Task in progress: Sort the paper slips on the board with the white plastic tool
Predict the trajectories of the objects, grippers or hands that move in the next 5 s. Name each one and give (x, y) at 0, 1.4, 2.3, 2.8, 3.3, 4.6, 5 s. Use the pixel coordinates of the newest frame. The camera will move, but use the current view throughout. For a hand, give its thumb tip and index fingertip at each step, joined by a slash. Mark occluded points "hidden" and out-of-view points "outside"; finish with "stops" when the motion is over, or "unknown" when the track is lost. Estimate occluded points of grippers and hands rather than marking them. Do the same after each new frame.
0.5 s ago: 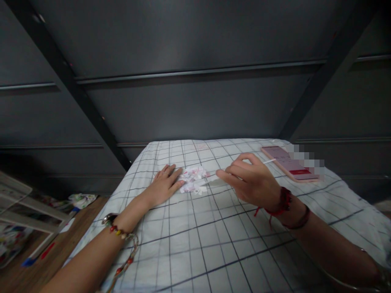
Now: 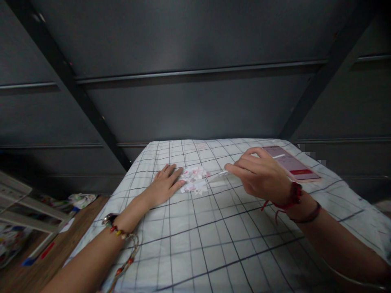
white plastic slotted tool: (222, 173) (217, 177) (220, 175) (220, 178) (218, 177) (212, 179) (210, 179)
bunch of white paper slips: (197, 187) (199, 191) (203, 194) stops
right hand: (242, 169)/(229, 172) (235, 175)/(219, 175) (240, 173)/(226, 174) (238, 177)/(223, 178) (236, 176)/(222, 177) (229, 179)/(215, 181) (229, 178)/(214, 179)

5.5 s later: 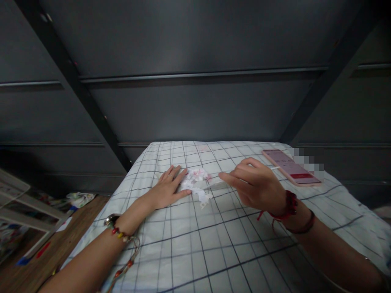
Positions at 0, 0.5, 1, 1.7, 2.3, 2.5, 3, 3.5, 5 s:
left hand: (190, 192)/(187, 171) (196, 195)/(190, 170) (192, 195)/(189, 168) (182, 182)/(181, 164) (188, 193)/(185, 167) (189, 196)/(185, 168) (190, 195)/(190, 172) (191, 198)/(197, 185) (188, 193)/(191, 177)
right hand: (235, 178)/(219, 179) (227, 182)/(213, 183) (227, 180)/(214, 180) (227, 181)/(214, 182) (236, 177)/(219, 178) (227, 181)/(214, 181) (229, 181)/(214, 181) (237, 178)/(221, 178) (232, 179)/(216, 178)

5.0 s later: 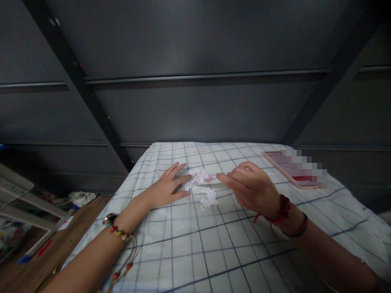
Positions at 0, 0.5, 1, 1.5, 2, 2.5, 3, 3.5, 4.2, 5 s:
white plastic slotted tool: (215, 181) (213, 182) (217, 182) (224, 184) (223, 183) (223, 184) (224, 179) (221, 178) (219, 186) (225, 182)
right hand: (233, 180)/(216, 179) (227, 181)/(213, 180) (236, 181)/(220, 181) (243, 181)/(227, 181) (243, 180)/(226, 181) (244, 182)/(227, 181) (243, 177)/(229, 177) (240, 177)/(226, 175) (238, 184)/(220, 184) (241, 180)/(227, 178)

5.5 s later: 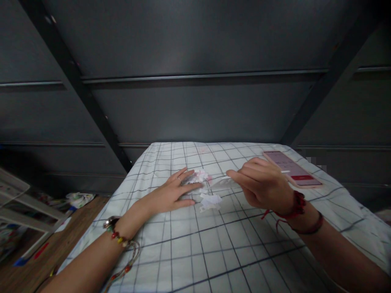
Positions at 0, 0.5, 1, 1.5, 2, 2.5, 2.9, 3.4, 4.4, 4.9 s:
white plastic slotted tool: (225, 181) (228, 182) (225, 182) (224, 182) (224, 185) (212, 187) (219, 190) (224, 187) (223, 187) (221, 178)
left hand: (195, 204)/(201, 186) (197, 206)/(202, 192) (197, 208)/(203, 194) (196, 205)/(201, 192) (195, 206)/(201, 190) (192, 196)/(190, 181) (193, 199)/(191, 184) (196, 206)/(195, 182) (189, 212)/(197, 179) unknown
right hand: (244, 178)/(230, 179) (245, 178)/(231, 178) (243, 180)/(229, 180) (240, 181)/(227, 181) (241, 182)/(227, 182) (227, 186)/(214, 186) (236, 186)/(220, 185) (244, 183)/(226, 182) (242, 183)/(227, 185) (240, 179)/(225, 177)

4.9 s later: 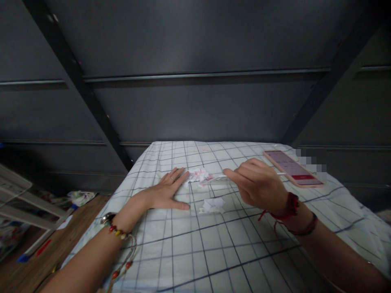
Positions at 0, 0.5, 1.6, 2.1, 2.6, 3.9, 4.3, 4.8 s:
white plastic slotted tool: (221, 177) (220, 176) (226, 186) (226, 192) (237, 233) outside outside outside
bunch of white paper slips: (213, 205) (213, 205) (213, 205) (213, 205) (234, 266) hidden hidden hidden
right hand: (240, 177)/(225, 176) (237, 177)/(223, 174) (242, 181)/(229, 181) (234, 188)/(231, 192) (250, 218)/(239, 225) (301, 288)/(279, 283) outside outside

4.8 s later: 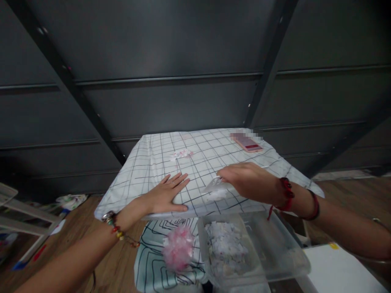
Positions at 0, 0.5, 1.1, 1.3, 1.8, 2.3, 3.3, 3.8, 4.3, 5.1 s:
white plastic slotted tool: (218, 185) (233, 210) (206, 160) (204, 160) (206, 147) (194, 145) (204, 142) (205, 143) (204, 144) (201, 145)
bunch of white paper slips: (218, 194) (225, 220) hidden hidden hidden hidden hidden hidden hidden hidden
right hand: (227, 178)/(225, 184) (243, 201)/(236, 207) (211, 157)/(206, 157) (208, 157)/(205, 155) (213, 143)/(211, 144) (203, 140)/(197, 140) (212, 137)/(209, 139) (213, 137)/(210, 138) (211, 139)/(208, 140) (210, 140)/(207, 142)

